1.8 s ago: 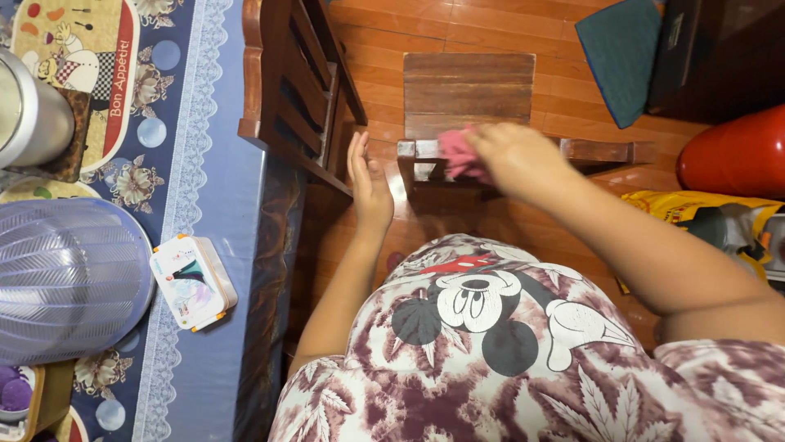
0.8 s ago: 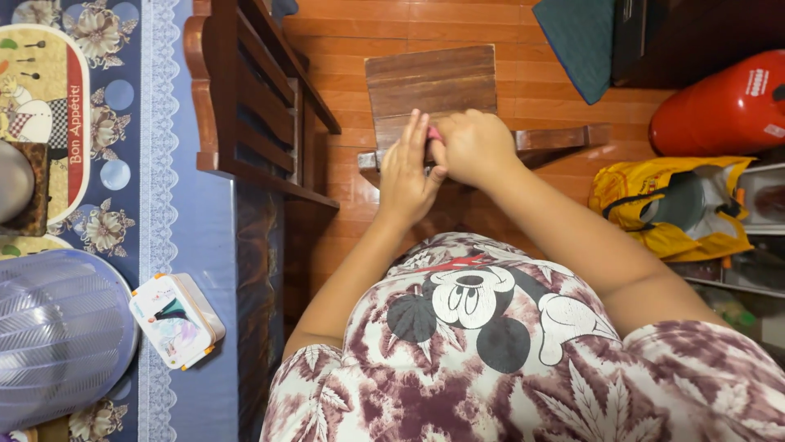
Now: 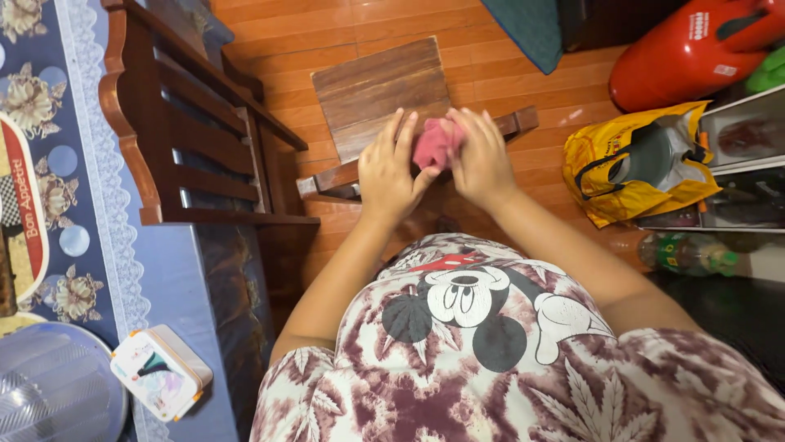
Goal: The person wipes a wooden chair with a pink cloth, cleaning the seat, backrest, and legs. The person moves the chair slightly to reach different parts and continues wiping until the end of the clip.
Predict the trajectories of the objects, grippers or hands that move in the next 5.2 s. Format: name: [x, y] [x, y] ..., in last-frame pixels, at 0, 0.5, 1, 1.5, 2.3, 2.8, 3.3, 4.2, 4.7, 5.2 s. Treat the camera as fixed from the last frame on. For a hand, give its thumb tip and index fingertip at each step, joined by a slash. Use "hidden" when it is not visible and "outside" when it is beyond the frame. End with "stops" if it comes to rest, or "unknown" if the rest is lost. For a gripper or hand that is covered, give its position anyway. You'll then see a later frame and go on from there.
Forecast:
pink cloth: [437, 144] [509, 110] [506, 120] [587, 115] [504, 99] [535, 124] [471, 141] [388, 164] [398, 192] [471, 140]
wooden chair: [392, 120] [426, 113] [440, 112] [436, 112] [425, 112] [428, 115] [408, 124] [338, 131] [328, 144] [378, 124]
left hand: [443, 168]/[411, 114] [511, 162]/[491, 107] [515, 153]/[495, 106] [476, 141]/[471, 117] [508, 138]/[502, 107] [510, 141]/[494, 122] [466, 158]/[461, 147] [377, 180]/[350, 134] [374, 193]/[354, 141] [449, 188]/[447, 143]
right hand: [453, 147]/[446, 117] [500, 150]/[511, 106] [521, 140]/[512, 106] [611, 116]/[594, 108] [517, 112]/[514, 94] [543, 120]/[527, 131] [476, 141]/[463, 146] [387, 161]/[380, 164] [411, 199]/[391, 179] [490, 146]/[474, 128]

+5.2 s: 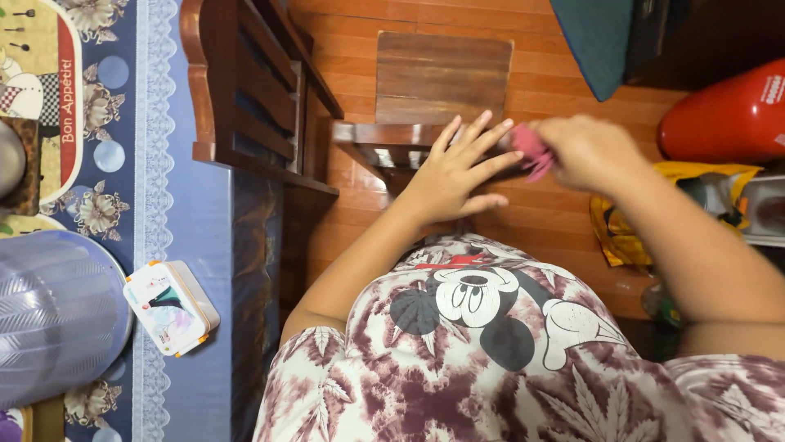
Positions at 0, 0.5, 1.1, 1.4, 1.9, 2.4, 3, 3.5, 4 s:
pink cloth: [530, 150] [555, 87] [577, 128] [568, 106] [646, 88] [641, 93] [647, 100] [566, 97] [548, 103]
wooden chair: [442, 113] [524, 77] [549, 90] [555, 80] [564, 88] [567, 90] [553, 87] [524, 85] [522, 86]
left hand: [503, 197]/[513, 149] [503, 149]/[485, 115] [525, 175]/[512, 149] [509, 154]/[498, 128] [598, 146]/[601, 90] [601, 153]/[583, 78] [567, 141]/[571, 79] [515, 132]/[518, 82] [504, 136]/[515, 93]
right hand: [549, 160]/[536, 137] [551, 132]/[546, 104] [582, 146]/[584, 110] [579, 146]/[563, 120] [609, 113]/[620, 93] [634, 116]/[639, 98] [663, 128]/[653, 99] [561, 133]/[551, 97] [558, 141]/[541, 106]

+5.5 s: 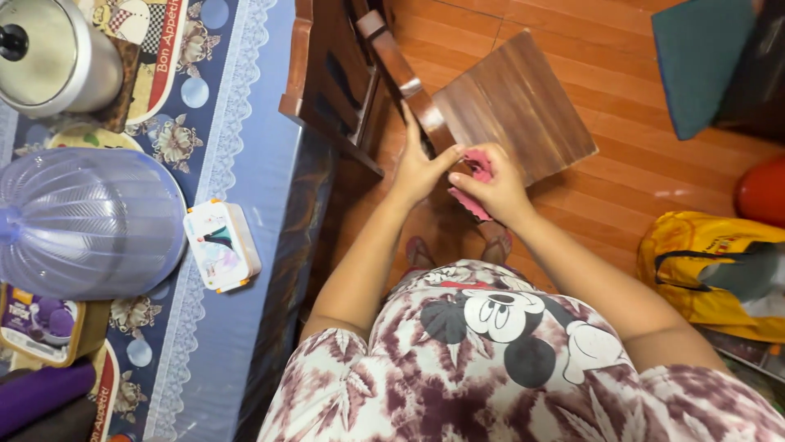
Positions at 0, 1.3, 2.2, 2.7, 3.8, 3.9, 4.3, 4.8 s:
pink cloth: [471, 179] outside outside outside outside outside [433, 67] [441, 111]
wooden chair: [472, 133] [490, 94] [472, 76] [479, 80] [485, 73] [489, 88] [480, 84] [471, 82]
left hand: [460, 148]/[402, 100] outside outside outside [415, 29]/[431, 40] [416, 30]/[432, 43] [409, 25]/[418, 31] [387, 69]/[409, 57]
right hand: [456, 179]/[466, 157] outside outside outside [439, 12]/outside outside [437, 82]/[436, 56] [432, 122]/[430, 125]

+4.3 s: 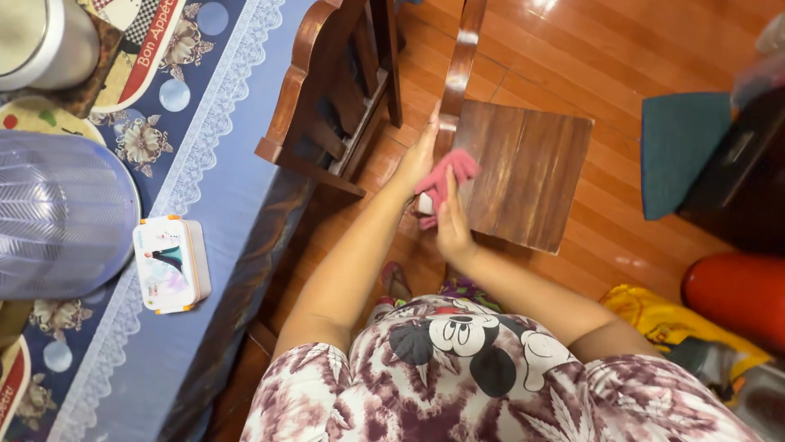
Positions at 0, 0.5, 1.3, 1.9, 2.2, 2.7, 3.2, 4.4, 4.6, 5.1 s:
pink cloth: [444, 180] [443, 203] [462, 208] [455, 204] [453, 217] [489, 238] [533, 250] [545, 207] [545, 195] [455, 193]
left hand: [428, 124]/[435, 121] [399, 167]/[422, 152] [423, 211]/[440, 209] [417, 223]/[430, 227] [436, 232]/[441, 221] [476, 237]/[485, 223] [493, 221]/[518, 235] [546, 196]/[537, 200] [534, 202]/[540, 197] [400, 220]/[409, 221]
right hand: [445, 201]/[448, 166] [432, 213]/[429, 211] [455, 242]/[455, 222] [457, 208]/[451, 201] [481, 218]/[463, 206] [511, 235]/[502, 217] [593, 247]/[568, 230] [572, 210]/[552, 204] [546, 206]/[536, 192] [445, 217]/[437, 216]

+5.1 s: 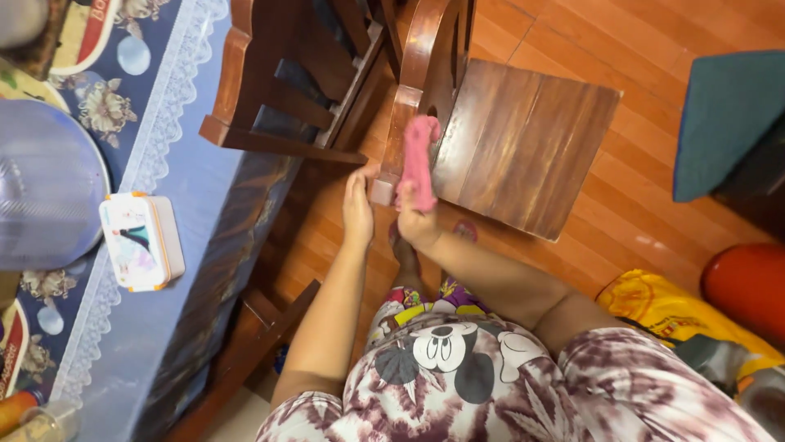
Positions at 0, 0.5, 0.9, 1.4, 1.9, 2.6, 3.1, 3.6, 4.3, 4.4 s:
pink cloth: [420, 160] [456, 133] [452, 126] [472, 12] outside [470, 41] outside outside outside outside
wooden chair: [472, 129] [488, 112] [488, 105] [481, 97] [517, 99] stops
left hand: [364, 186]/[376, 187] [405, 125]/[426, 139] [402, 113]/[426, 133] [415, 3]/[447, 2] outside [558, 83]/[531, 18] [542, 61]/[509, 27] [560, 38]/outside outside outside
right hand: [407, 186]/[400, 184] [441, 153]/[431, 143] [456, 119]/[446, 119] [464, 36]/[446, 30] [459, 28]/[448, 10] [486, 66]/[479, 65] [510, 17]/[503, 9] outside outside outside

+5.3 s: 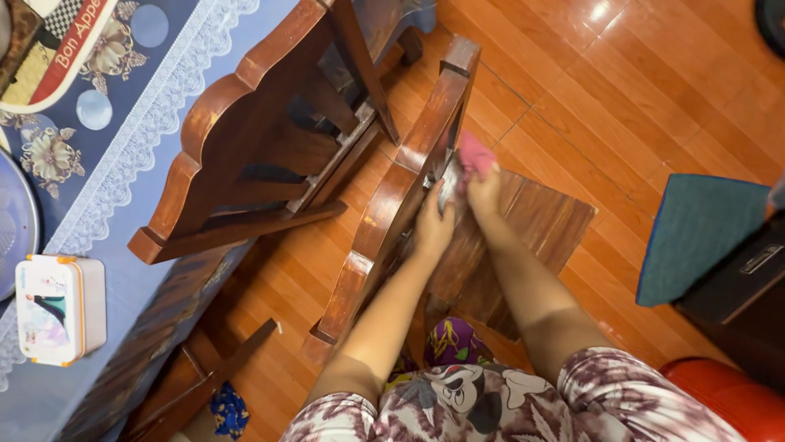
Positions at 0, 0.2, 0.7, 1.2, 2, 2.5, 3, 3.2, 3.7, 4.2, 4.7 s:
pink cloth: [473, 157] [454, 162] [451, 170] [448, 178] [434, 207] [424, 231] [385, 244] [372, 245] [350, 268] [330, 263] [354, 245]
left hand: [451, 201]/[441, 181] [451, 205]/[443, 186] [451, 205]/[437, 185] [447, 215]/[435, 200] [433, 238]/[427, 219] [429, 250]/[423, 235] [394, 284]/[385, 264] [375, 302]/[369, 281] [359, 301]/[358, 283] [358, 295]/[346, 267] [366, 284]/[355, 258]
right hand: [470, 170]/[468, 163] [442, 187]/[439, 172] [444, 171]/[441, 162] [445, 187]/[449, 177] [433, 213]/[427, 197] [426, 232]/[420, 233] [385, 240]/[378, 236] [374, 247]/[370, 234] [341, 281]/[348, 267] [326, 273]/[317, 264] [345, 267]/[341, 259]

